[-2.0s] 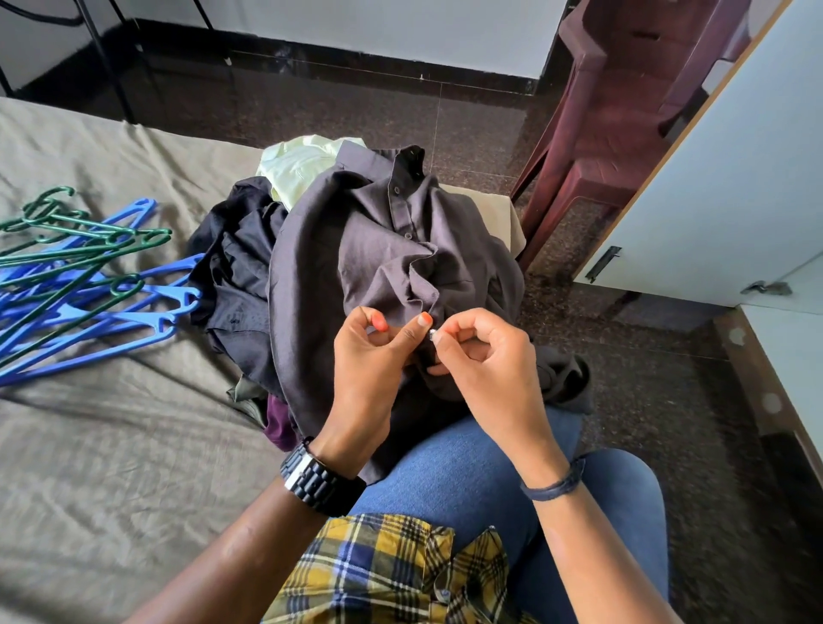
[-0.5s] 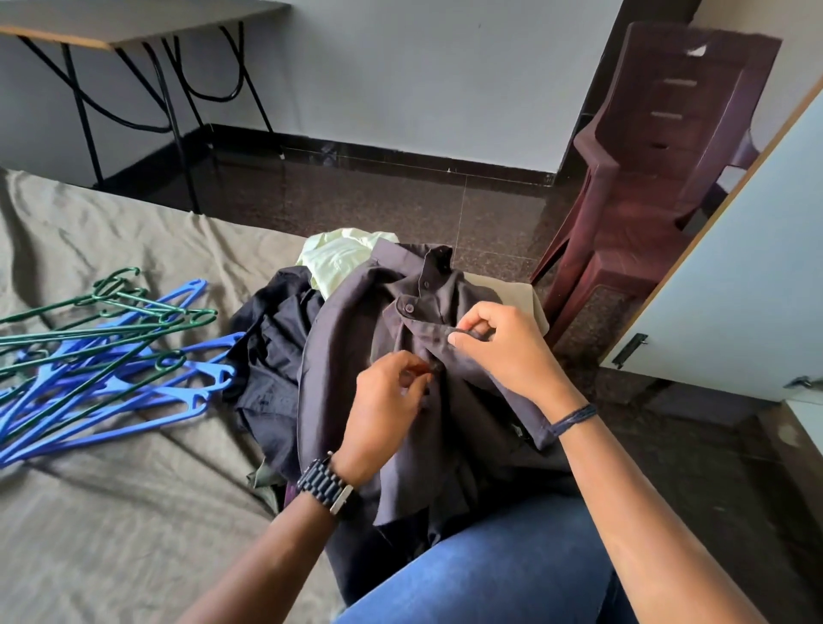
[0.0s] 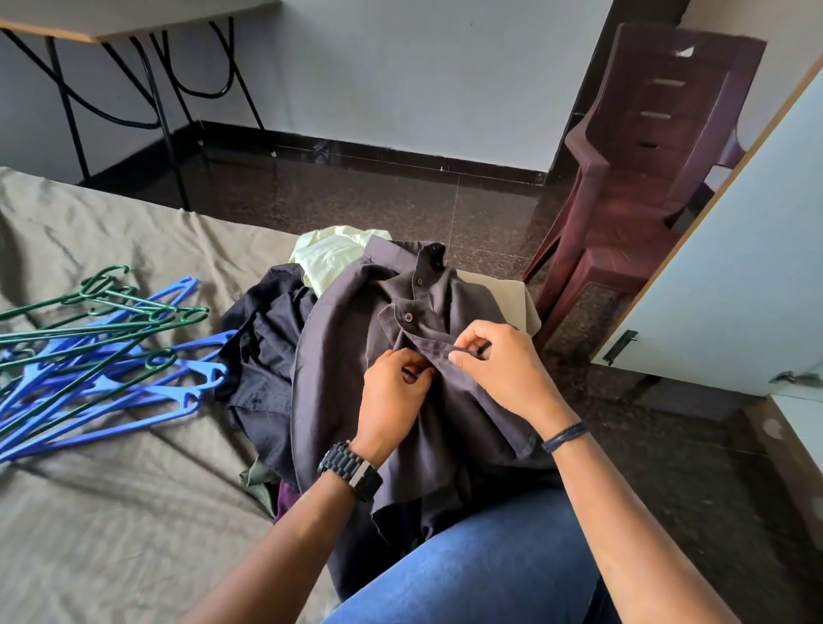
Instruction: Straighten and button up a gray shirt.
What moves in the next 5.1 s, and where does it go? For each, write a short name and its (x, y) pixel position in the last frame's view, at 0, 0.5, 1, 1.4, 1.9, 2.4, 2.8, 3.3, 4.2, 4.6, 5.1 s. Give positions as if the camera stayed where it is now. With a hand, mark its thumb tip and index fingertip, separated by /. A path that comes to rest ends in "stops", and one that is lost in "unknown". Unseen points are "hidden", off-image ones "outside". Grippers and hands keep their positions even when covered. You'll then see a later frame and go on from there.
gray button-up shirt: (414, 373) (408, 373) (406, 375) (404, 379) (403, 382) (402, 381) (404, 383) (408, 390) (405, 354) (410, 320) (553, 244)
left hand: (430, 369)/(430, 366) (420, 381)/(428, 387) (430, 395)/(439, 402) (432, 396)/(441, 402) (432, 405)/(441, 415) (427, 401)/(443, 418) (423, 408)/(434, 417) (399, 362)/(391, 358) (384, 261)/(378, 257) (360, 158)/(389, 153) outside
right hand: (452, 350)/(458, 351) (448, 369)/(453, 371) (442, 391)/(436, 389) (446, 392)/(439, 394) (442, 405)/(434, 402) (430, 412)/(426, 400) (435, 408)/(442, 397) (457, 368)/(444, 366) (455, 265)/(439, 264) (455, 231)/(423, 225) outside

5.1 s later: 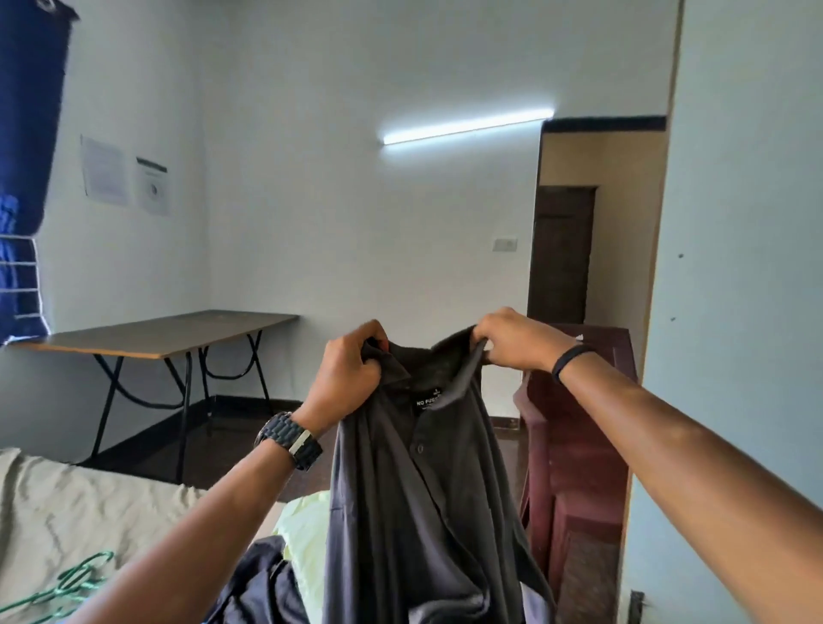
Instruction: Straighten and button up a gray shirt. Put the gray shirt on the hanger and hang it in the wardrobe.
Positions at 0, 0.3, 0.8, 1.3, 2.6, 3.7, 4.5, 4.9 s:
gray button-up shirt: (431, 515) (444, 444) (409, 263) (366, 174) outside outside stops
green plastic hanger: outside outside outside outside outside (46, 615) (205, 480) (298, 468)
left hand: (362, 363)/(383, 353) (366, 289)/(385, 274) outside outside (253, 564)/(266, 546) (98, 623)/outside (206, 557)/(205, 540) (282, 511)/(282, 502)
right hand: (479, 354)/(474, 356) (485, 289)/(483, 283) (493, 78)/(501, 80) outside (368, 535)/(370, 530) outside (249, 531)/(238, 516) (338, 487)/(335, 491)

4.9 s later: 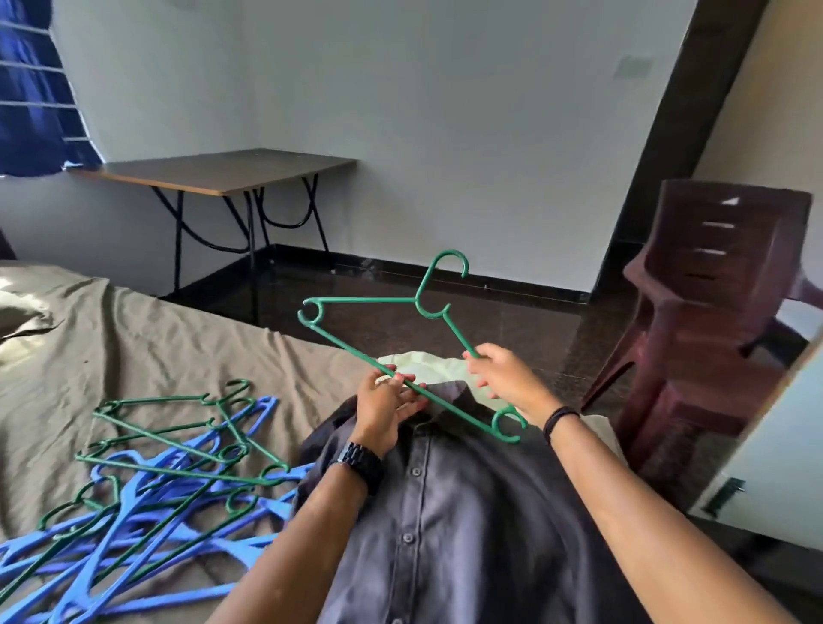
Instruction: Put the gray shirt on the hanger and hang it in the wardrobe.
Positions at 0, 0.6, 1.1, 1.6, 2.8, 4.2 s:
gray button-up shirt: (463, 534) (463, 534) (463, 534) (455, 552) (439, 548) (431, 530)
green plastic hanger: (418, 335) (458, 269) (493, 337) (502, 355) (402, 377) (388, 375)
left hand: (398, 379)/(398, 369) (429, 319)/(432, 315) (434, 388)/(435, 374) (378, 393)/(380, 383) (357, 382)/(379, 371) (393, 376)/(377, 381)
right hand: (466, 361)/(462, 365) (527, 270)/(486, 292) (518, 320)/(522, 339) (536, 330)/(540, 348) (503, 386)/(504, 395) (511, 375)/(509, 361)

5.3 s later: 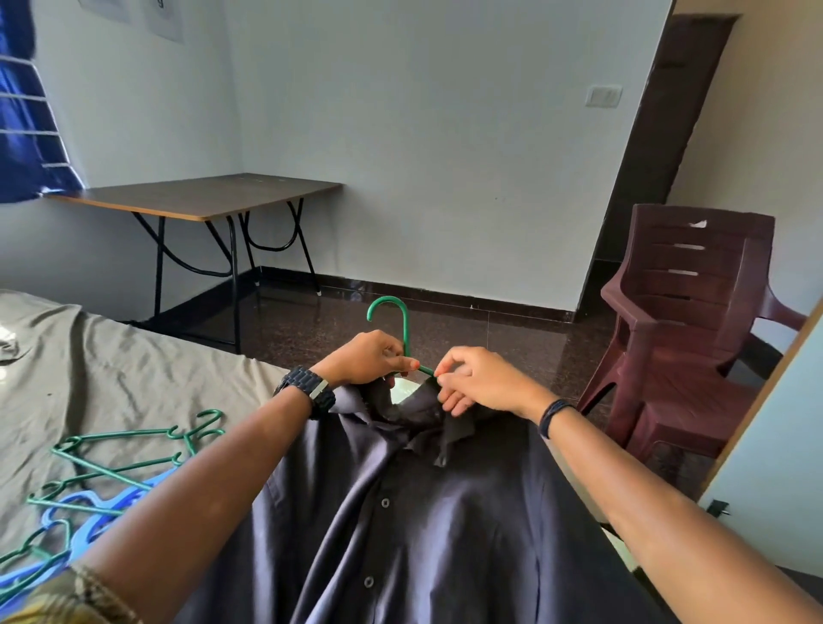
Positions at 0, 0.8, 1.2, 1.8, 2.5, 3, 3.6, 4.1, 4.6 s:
gray button-up shirt: (418, 534) (439, 498) (434, 502) (424, 547) (416, 537) (417, 541) (421, 538) (413, 542) (413, 543)
green plastic hanger: (406, 364) (442, 310) (433, 312) (425, 397) stops
left hand: (419, 361)/(403, 374) (397, 323)/(400, 332) (362, 323)/(343, 346) (339, 389)/(322, 407) (398, 402)/(390, 407) (405, 394)/(397, 394) (402, 394)/(401, 401) (406, 409)/(414, 410) (413, 417)/(422, 414)
right hand: (442, 379)/(439, 378) (478, 317)/(479, 322) (470, 314)/(481, 328) (456, 418)/(452, 406) (482, 392)/(487, 421) (451, 413)/(448, 417) (444, 400)/(442, 397) (427, 414)/(426, 397) (424, 425)/(418, 412)

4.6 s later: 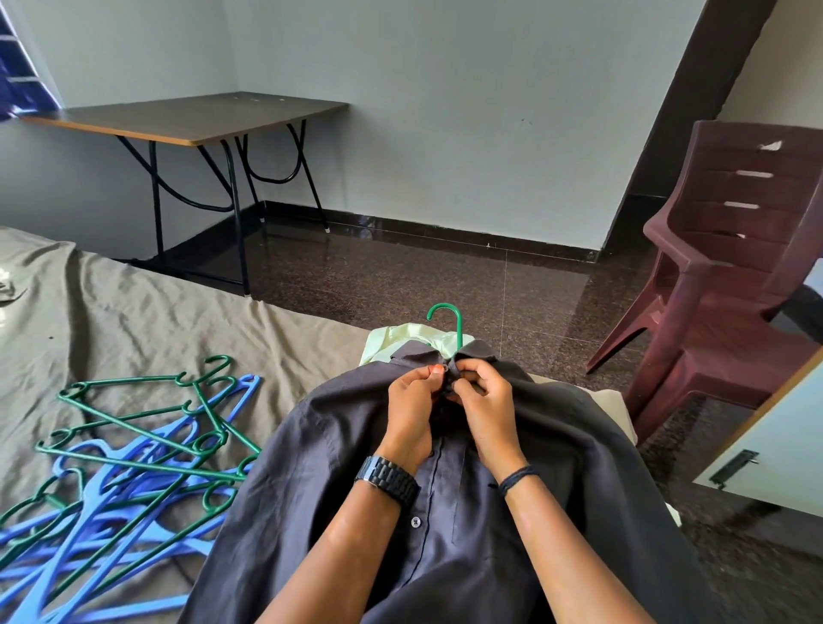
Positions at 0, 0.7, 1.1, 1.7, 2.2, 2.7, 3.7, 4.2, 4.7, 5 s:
gray button-up shirt: (444, 508) (445, 510) (444, 512) (445, 516) (443, 513) (448, 496) (665, 237) outside outside outside
green plastic hanger: (457, 347) (457, 347) (457, 347) (457, 347) (457, 347) (453, 370) outside hidden hidden hidden
left hand: (441, 373)/(452, 371) (439, 379)/(445, 370) (459, 392)/(450, 368) (444, 380)/(457, 379) (444, 398)/(432, 407) (442, 376)/(422, 360) outside unknown
right hand: (453, 381)/(446, 368) (453, 379)/(447, 383) (454, 378)/(446, 385) (452, 375)/(444, 381) (499, 379)/(494, 383) (451, 378)/(461, 373) outside unknown

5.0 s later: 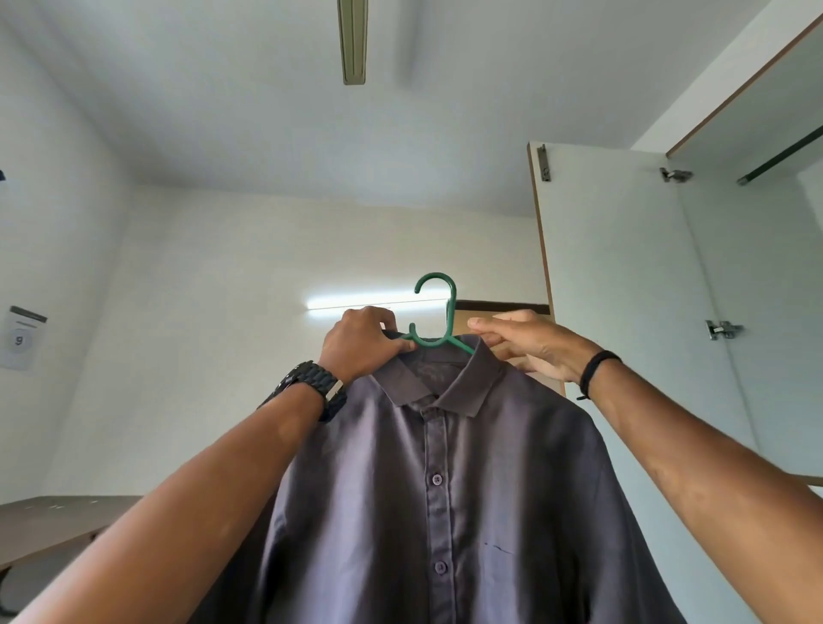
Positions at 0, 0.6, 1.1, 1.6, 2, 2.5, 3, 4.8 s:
gray button-up shirt: (444, 515) (471, 524) (494, 552) (586, 561) (801, 585) outside outside outside
green plastic hanger: (435, 342) (448, 355) (472, 373) (565, 377) (725, 407) outside outside outside
left hand: (413, 341)/(394, 339) (407, 352)/(404, 376) (451, 369)/(440, 370) (532, 366)/(520, 361) (676, 430)/(665, 412) (779, 338)/(773, 336) outside outside
right hand: (463, 328)/(465, 340) (459, 347)/(465, 344) (511, 370)/(512, 368) (621, 400)/(659, 418) (795, 423)/outside outside outside outside

